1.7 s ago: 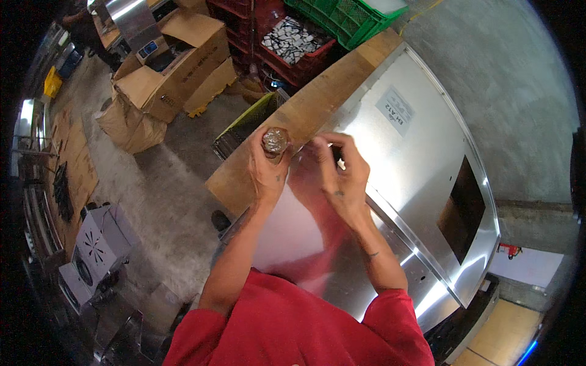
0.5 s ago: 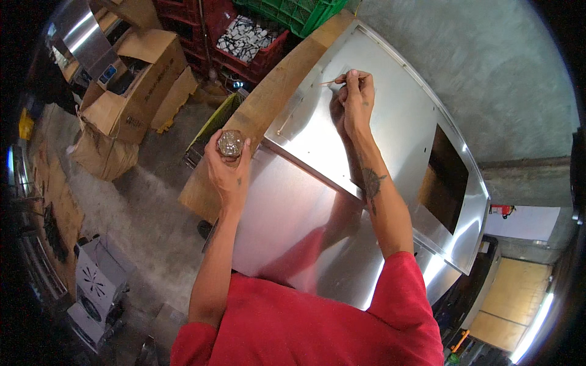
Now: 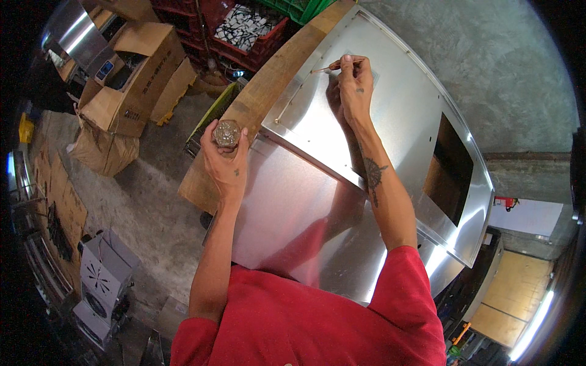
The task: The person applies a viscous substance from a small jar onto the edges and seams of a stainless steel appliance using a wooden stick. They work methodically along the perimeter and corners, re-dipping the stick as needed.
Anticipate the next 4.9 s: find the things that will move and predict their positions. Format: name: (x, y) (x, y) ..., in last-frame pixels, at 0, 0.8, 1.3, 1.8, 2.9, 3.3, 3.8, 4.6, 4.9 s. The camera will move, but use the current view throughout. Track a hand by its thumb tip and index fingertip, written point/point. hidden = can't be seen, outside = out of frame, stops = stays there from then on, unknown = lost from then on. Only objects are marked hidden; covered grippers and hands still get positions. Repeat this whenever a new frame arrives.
thin wooden stick: (333, 67) (332, 67) (345, 63) (241, 136) (349, 56) (344, 57) stops
right hand: (346, 55)/(341, 62) (343, 56)/(339, 62) (362, 55)/(356, 61) (248, 131)/(246, 124) (365, 49)/(360, 53) (358, 50)/(351, 55) (352, 50)/(347, 55) stops

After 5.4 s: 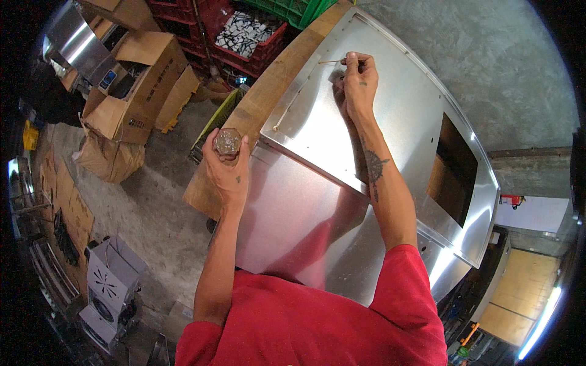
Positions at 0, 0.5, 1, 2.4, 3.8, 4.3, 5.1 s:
thin wooden stick: (340, 61) (346, 64) (270, 104) (331, 72) (329, 74) (343, 71) (240, 149)
right hand: (350, 53)/(347, 58) (357, 55)/(353, 61) (277, 102)/(276, 99) (343, 63)/(339, 68) (340, 65)/(335, 71) (354, 62)/(350, 66) (248, 147)/(244, 139)

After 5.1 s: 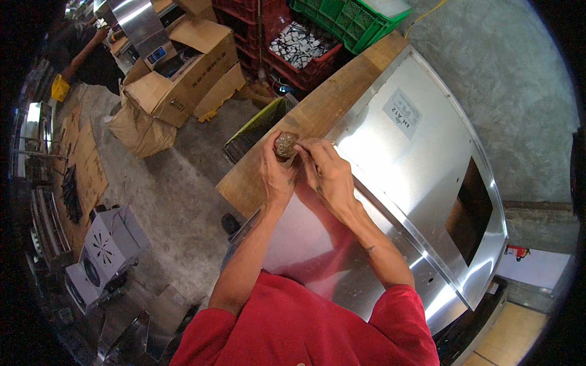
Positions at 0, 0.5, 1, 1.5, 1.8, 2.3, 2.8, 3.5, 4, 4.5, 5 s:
thin wooden stick: (296, 154) (406, 90) (403, 83) (399, 83) (397, 83) (398, 83) (398, 83) (418, 82) (298, 150) (363, 108) (409, 75)
right hand: (303, 153)/(302, 145) (419, 87)/(413, 88) (413, 78)/(410, 81) (409, 77)/(405, 81) (408, 76)/(403, 81) (409, 77)/(404, 83) (409, 77)/(404, 82) (431, 79)/(425, 81) (306, 149)/(306, 141) (374, 106)/(374, 105) (419, 71)/(413, 76)

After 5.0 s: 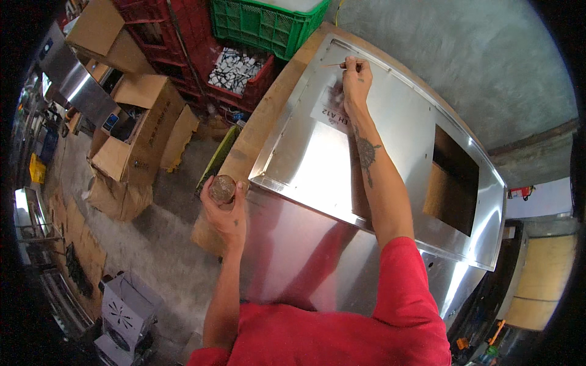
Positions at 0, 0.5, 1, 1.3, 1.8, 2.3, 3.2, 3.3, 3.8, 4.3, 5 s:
thin wooden stick: (341, 64) (336, 66) (333, 66) (333, 67) (337, 63) (233, 189) (350, 55) (347, 55) (341, 57) stops
right hand: (350, 57)/(345, 63) (343, 56)/(341, 62) (343, 57)/(341, 63) (342, 57)/(341, 64) (347, 54)/(344, 60) (239, 187)/(235, 180) (361, 47)/(357, 54) (358, 48)/(355, 55) (350, 47)/(348, 55) stops

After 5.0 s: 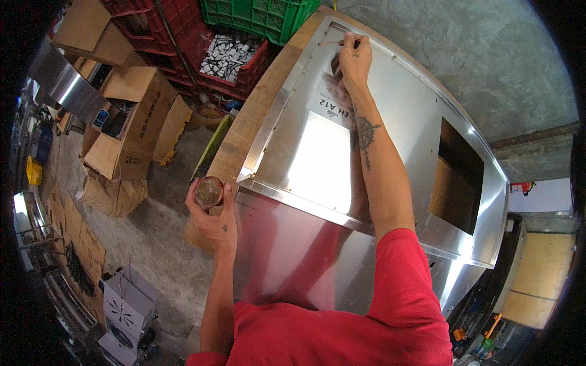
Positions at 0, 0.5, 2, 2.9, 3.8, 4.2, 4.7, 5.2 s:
small jar of brown paste: (210, 191) (214, 189) (214, 189) (209, 192) (214, 193) (225, 183) (227, 182) (215, 187)
thin wooden stick: (339, 41) (348, 45) (353, 41) (338, 42) (351, 42) (217, 188) (220, 184) (364, 29)
left hand: (227, 186)/(196, 180) (231, 185)/(203, 178) (229, 184)/(200, 176) (226, 186)/(197, 180) (230, 192)/(199, 185) (239, 182)/(209, 170) (242, 184)/(210, 171) (230, 180)/(202, 174)
right hand: (348, 33)/(347, 39) (362, 36)/(355, 44) (364, 33)/(361, 40) (350, 32)/(349, 40) (365, 35)/(359, 42) (226, 182)/(222, 173) (224, 177)/(224, 169) (372, 23)/(366, 30)

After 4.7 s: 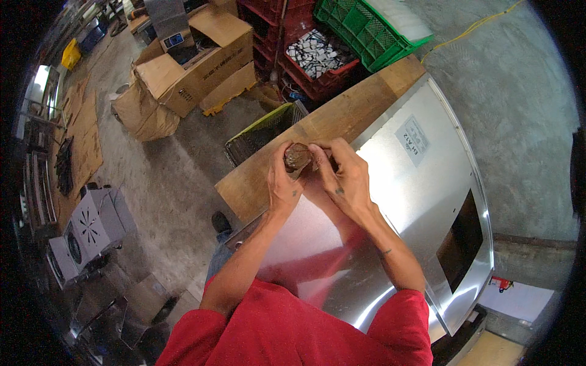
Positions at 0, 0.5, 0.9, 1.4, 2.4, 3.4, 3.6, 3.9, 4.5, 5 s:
small jar of brown paste: (297, 157) (282, 156) (273, 158) (274, 157) (274, 157) (279, 158) (281, 159) (295, 158) (296, 157) (283, 155)
thin wooden stick: (309, 156) (449, 97) (432, 93) (431, 90) (429, 90) (439, 98) (430, 95) (322, 167) (300, 166) (426, 100)
left hand: (307, 166)/(288, 141) (300, 158)/(275, 140) (291, 162)/(266, 144) (290, 161)/(267, 142) (291, 160)/(267, 142) (298, 161)/(272, 144) (301, 161)/(277, 144) (306, 165)/(287, 140) (308, 167)/(289, 140) (301, 158)/(278, 140)
right hand: (317, 152)/(318, 145) (457, 96)/(449, 98) (441, 90)/(435, 95) (439, 89)/(435, 92) (439, 88)/(433, 93) (449, 97)/(443, 99) (442, 96)/(433, 101) (338, 170)/(339, 161) (309, 162)/(308, 153) (436, 102)/(432, 103)

